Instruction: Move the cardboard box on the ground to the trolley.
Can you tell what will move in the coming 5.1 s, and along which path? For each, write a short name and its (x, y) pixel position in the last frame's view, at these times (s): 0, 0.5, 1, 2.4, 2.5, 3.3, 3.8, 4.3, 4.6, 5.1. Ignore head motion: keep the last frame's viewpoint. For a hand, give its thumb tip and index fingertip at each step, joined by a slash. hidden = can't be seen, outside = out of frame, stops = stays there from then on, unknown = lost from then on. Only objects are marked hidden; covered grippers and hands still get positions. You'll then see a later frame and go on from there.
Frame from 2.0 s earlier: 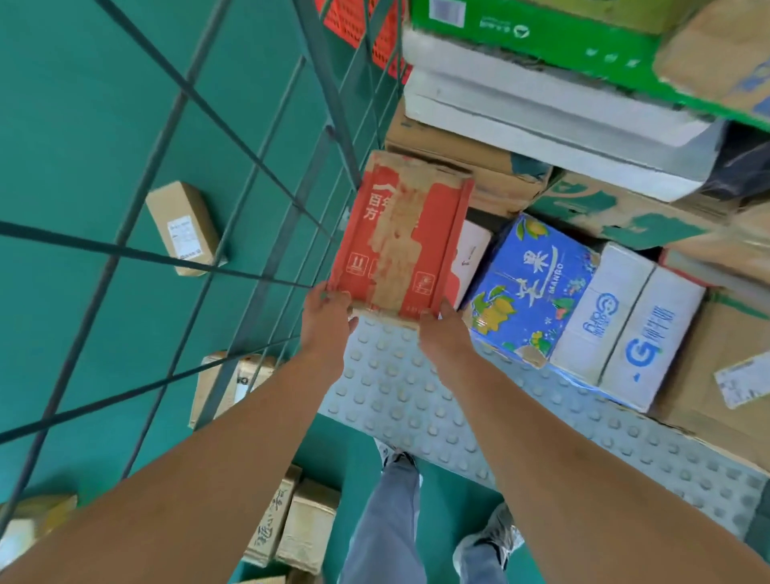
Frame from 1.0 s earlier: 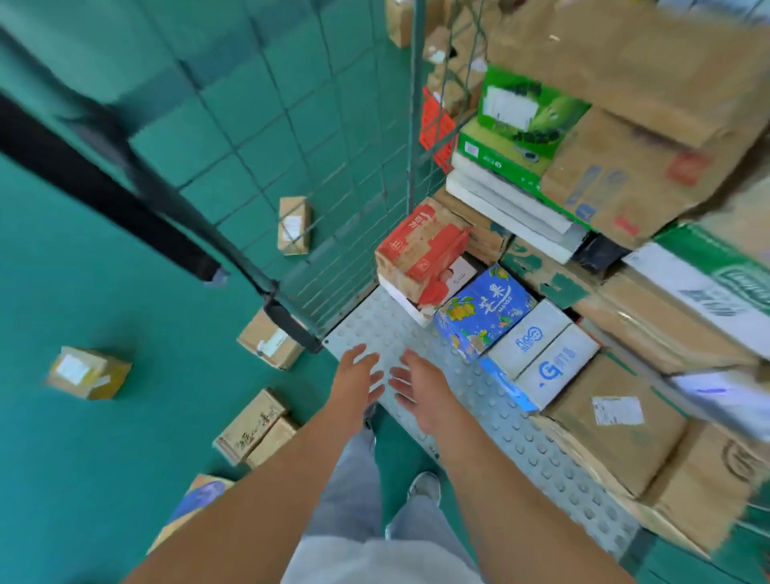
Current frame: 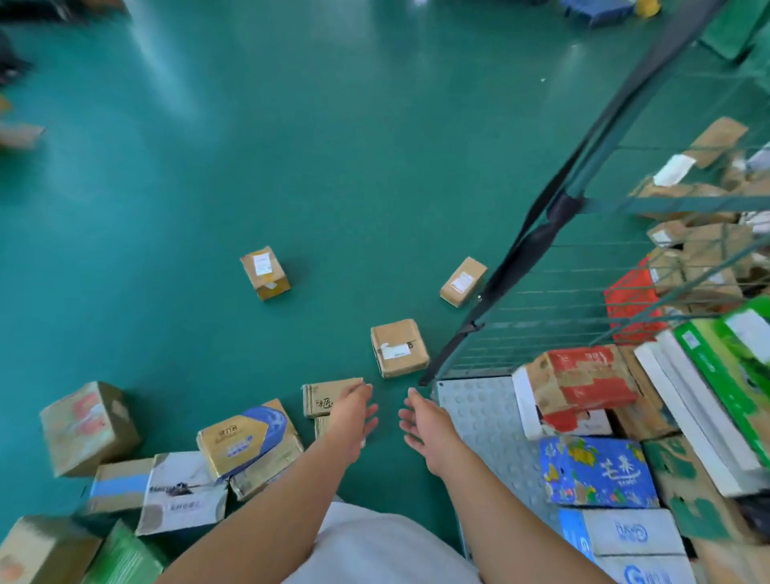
brown TARANIS cardboard box: (399, 348) (399, 348) (399, 348) (383, 344) (376, 345) (332, 353) (415, 429) (543, 555) (579, 551) (636, 472)
left hand: (368, 391)/(369, 387) (327, 343)/(330, 343) (352, 324)/(352, 322) (366, 345)/(360, 353) (355, 336)/(348, 348) (282, 319)/(282, 340) (391, 384)/(370, 400) (547, 514)/(504, 508) (612, 507)/(551, 497) (618, 442)/(616, 446)
right hand: (410, 394)/(401, 406) (364, 341)/(359, 353) (377, 326)/(378, 335) (397, 337)/(404, 337) (387, 333)/(395, 333) (361, 322)/(371, 346) (466, 425)/(462, 447) outside outside (711, 473)/(717, 484)

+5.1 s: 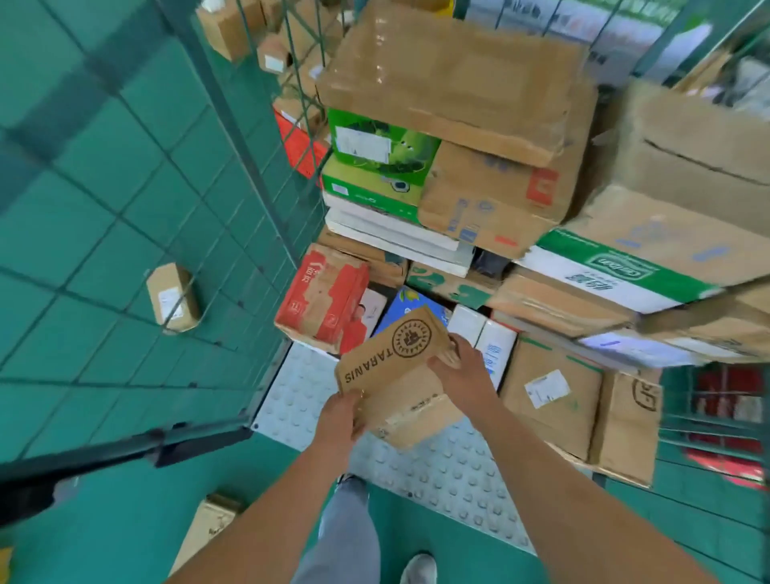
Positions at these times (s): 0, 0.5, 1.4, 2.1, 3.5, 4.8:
brown TARANIS cardboard box: (402, 377) (389, 315) stops
left hand: (362, 398)/(366, 399) (356, 336)/(346, 336) (359, 355)/(361, 355) outside outside outside
right hand: (425, 356)/(440, 338) (387, 289)/(406, 270) (398, 362)/(397, 363) outside outside outside

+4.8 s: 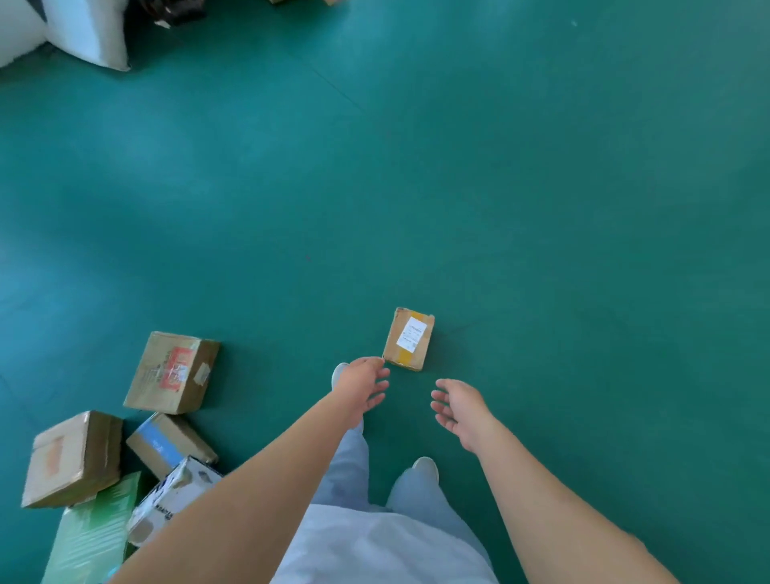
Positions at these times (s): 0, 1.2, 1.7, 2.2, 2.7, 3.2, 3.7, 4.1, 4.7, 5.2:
small box with yellow tape: (409, 338) (409, 337) (439, 362) (471, 421) outside outside outside outside outside outside
left hand: (381, 362)/(383, 365) (393, 351)/(387, 352) (446, 329)/(429, 340) (519, 379)/(481, 393) outside outside outside outside outside outside
right hand: (440, 385)/(436, 387) (417, 357)/(427, 362) (475, 356)/(464, 372) (525, 458)/(490, 458) outside outside outside outside outside outside

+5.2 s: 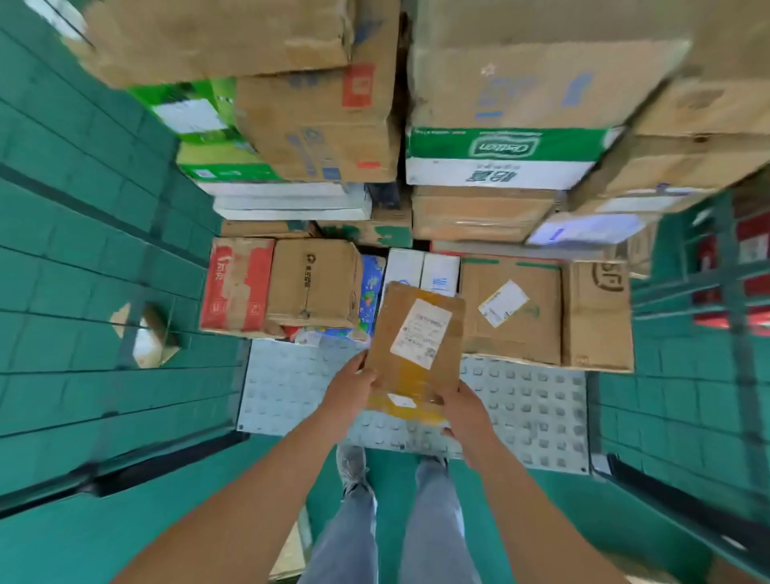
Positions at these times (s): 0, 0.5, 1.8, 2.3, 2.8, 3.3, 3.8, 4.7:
small box with yellow tape: (415, 352) (395, 286) (389, 278) stops
left hand: (372, 371)/(378, 352) (363, 312)/(354, 290) (364, 409)/(368, 389) outside outside outside outside outside
right hand: (442, 381)/(432, 388) (415, 309)/(419, 297) (415, 411)/(414, 408) outside outside outside outside outside

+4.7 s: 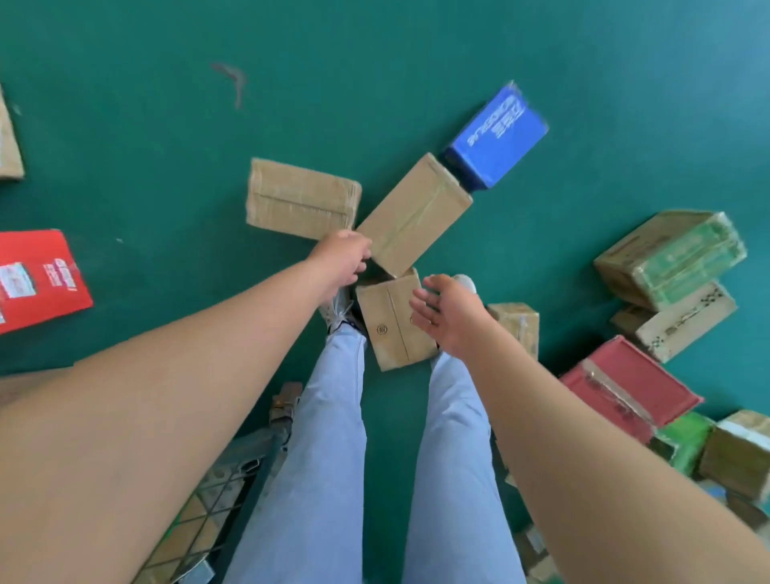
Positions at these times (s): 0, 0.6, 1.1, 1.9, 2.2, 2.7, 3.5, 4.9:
long brown box with clear greenish tape: (413, 214) (417, 210) (419, 243) outside outside outside outside outside
left hand: (364, 243)/(372, 245) (384, 237)/(359, 219) (417, 205)/(402, 204) outside/(354, 544) outside outside outside outside
right hand: (427, 283)/(419, 286) (403, 261)/(407, 265) (447, 248)/(444, 270) (605, 539)/(529, 467) outside outside outside outside

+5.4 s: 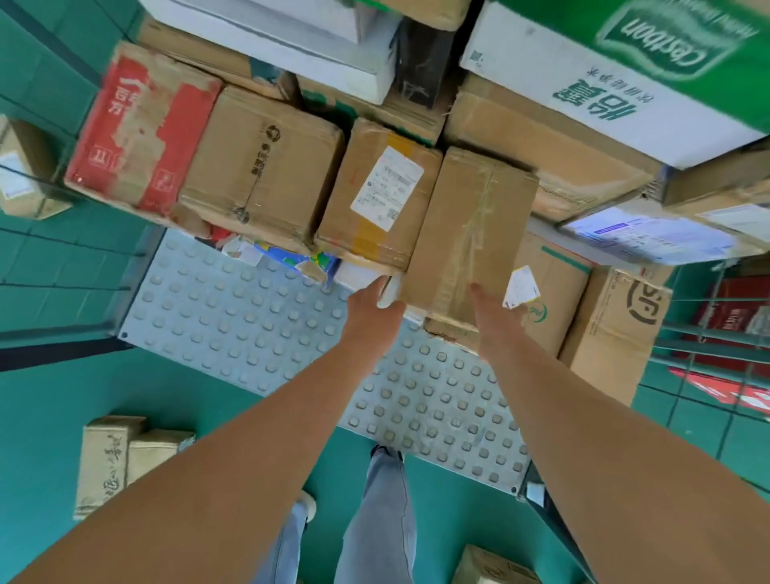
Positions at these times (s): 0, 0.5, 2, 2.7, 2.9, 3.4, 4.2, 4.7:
long brown box with clear greenish tape: (469, 237) (325, 346) hidden hidden hidden hidden hidden hidden
left hand: (396, 299)/(382, 272) outside outside outside outside outside outside outside
right hand: (471, 286)/(519, 306) (22, 521)/(59, 537) outside outside outside outside outside outside

